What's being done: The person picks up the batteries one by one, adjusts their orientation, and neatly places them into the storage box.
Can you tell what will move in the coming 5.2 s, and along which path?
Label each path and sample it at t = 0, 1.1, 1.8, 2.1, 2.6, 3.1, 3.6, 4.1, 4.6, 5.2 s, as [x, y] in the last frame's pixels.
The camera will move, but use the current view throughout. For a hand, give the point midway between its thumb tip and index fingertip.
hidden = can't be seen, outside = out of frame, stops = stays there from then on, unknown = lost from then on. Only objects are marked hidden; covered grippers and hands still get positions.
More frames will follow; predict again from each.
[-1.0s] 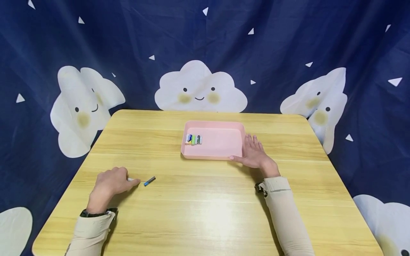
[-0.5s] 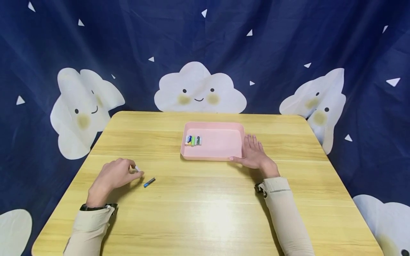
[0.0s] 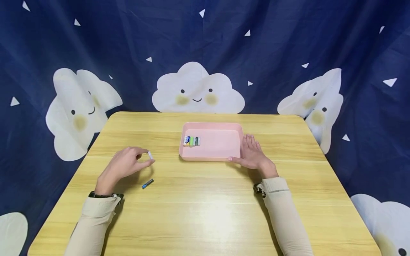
white battery: [151, 156] [176, 136] [190, 132] [194, 133] [199, 138] [201, 141] stops
left hand: [148, 161] [175, 137] [188, 133] [192, 135] [198, 139] [201, 143] [200, 143] [194, 136] [167, 141] [149, 165]

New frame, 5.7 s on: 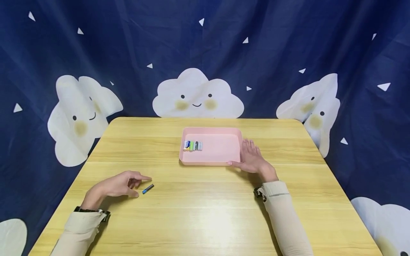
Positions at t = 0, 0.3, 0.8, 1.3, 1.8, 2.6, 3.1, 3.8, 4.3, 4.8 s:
blue and black battery: [148, 189] [148, 189] [147, 188] [150, 188] [151, 186] [170, 157] [180, 147] [192, 141] [200, 141] [204, 144]
left hand: [143, 188] [146, 192] [146, 189] [148, 191] [150, 188] [170, 159] [179, 148] [192, 142] [199, 142] [204, 146]

